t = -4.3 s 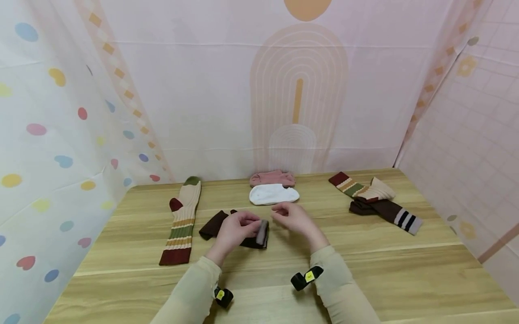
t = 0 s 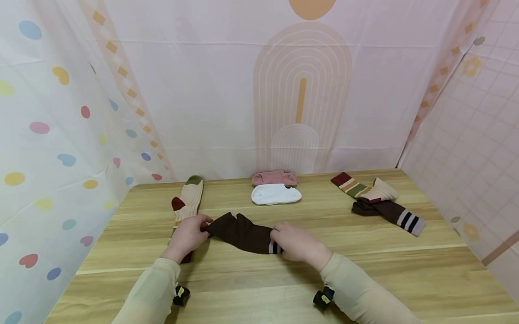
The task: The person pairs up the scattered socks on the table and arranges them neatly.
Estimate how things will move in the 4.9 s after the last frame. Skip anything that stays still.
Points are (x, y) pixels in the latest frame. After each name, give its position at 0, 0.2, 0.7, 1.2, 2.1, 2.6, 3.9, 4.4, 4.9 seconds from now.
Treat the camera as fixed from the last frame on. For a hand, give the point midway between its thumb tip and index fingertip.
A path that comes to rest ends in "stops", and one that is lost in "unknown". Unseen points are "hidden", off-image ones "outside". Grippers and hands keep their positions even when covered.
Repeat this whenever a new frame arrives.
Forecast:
brown sock with gray-striped cuff: (243, 233) (244, 234) (240, 229) (241, 214) (264, 216) (272, 223) (279, 217) stops
left hand: (199, 226) (198, 226) (189, 217) (185, 204) (209, 203) (222, 208) (230, 203) (227, 199) (225, 200)
right hand: (268, 245) (269, 243) (270, 232) (277, 205) (295, 198) (302, 203) (301, 198) (304, 193) (306, 191)

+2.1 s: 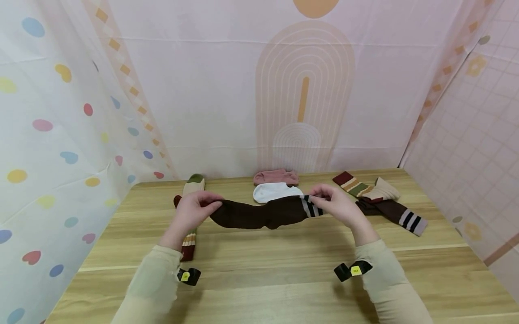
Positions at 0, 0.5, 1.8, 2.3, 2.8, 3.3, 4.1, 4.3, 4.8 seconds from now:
brown sock with gray-striped cuff: (266, 215) (275, 222) (281, 216) stops
left hand: (211, 201) (224, 206) (231, 202) (229, 198) (227, 199) (243, 210) (263, 223) (267, 224) (275, 225)
right hand: (297, 197) (304, 202) (302, 197) (306, 192) (308, 190) (303, 201) (326, 207) (335, 208) (353, 208)

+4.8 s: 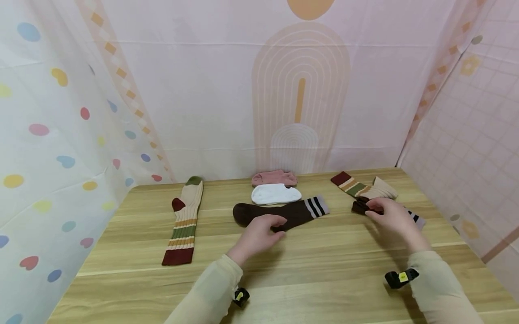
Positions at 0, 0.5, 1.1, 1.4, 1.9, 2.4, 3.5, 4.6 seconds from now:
brown sock with gray-striped cuff: (375, 207) (375, 207) (374, 208) (372, 207) (369, 216) (359, 221) (330, 219) (331, 219)
left hand: (274, 226) (280, 227) (286, 228) (290, 229) (294, 229) (290, 228) stops
right hand: (351, 208) (358, 209) (358, 208) (359, 207) (354, 213) (335, 214) (335, 222) (354, 229)

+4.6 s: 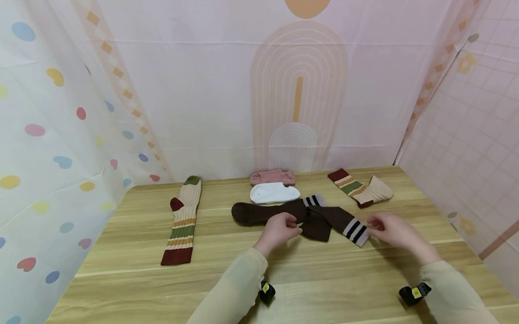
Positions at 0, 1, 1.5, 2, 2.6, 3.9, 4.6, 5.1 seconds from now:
brown sock with gray-striped cuff: (329, 218) (331, 218) (341, 218) (348, 210) (357, 218) (358, 223) (359, 224) (353, 215)
left hand: (287, 225) (291, 228) (290, 227) (289, 225) (299, 220) (314, 223) (307, 217) (300, 212)
right hand: (353, 227) (353, 225) (359, 195) (361, 183) (373, 183) stops

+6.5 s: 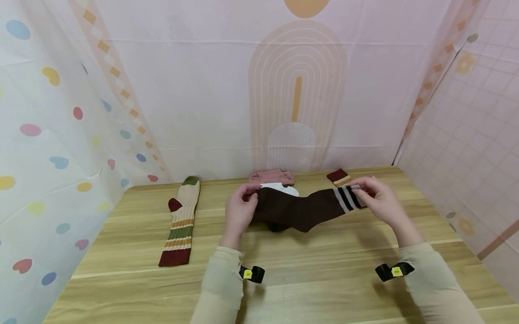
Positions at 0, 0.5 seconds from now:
brown sock with gray-striped cuff: (304, 212) (288, 212)
left hand: (246, 190) (230, 191)
right hand: (338, 187) (323, 188)

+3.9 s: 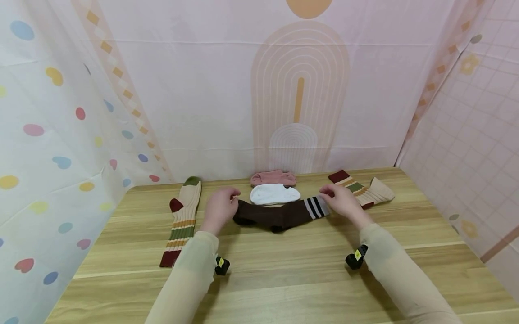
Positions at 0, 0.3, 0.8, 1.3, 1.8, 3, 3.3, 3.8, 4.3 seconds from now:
left hand: (227, 196) (246, 206) (261, 225) (258, 234) (254, 233) (246, 226) (241, 225) (234, 224) (231, 223)
right hand: (307, 193) (304, 199) (299, 210) (298, 215) (299, 214) (311, 208) (319, 206) (332, 200) (340, 200)

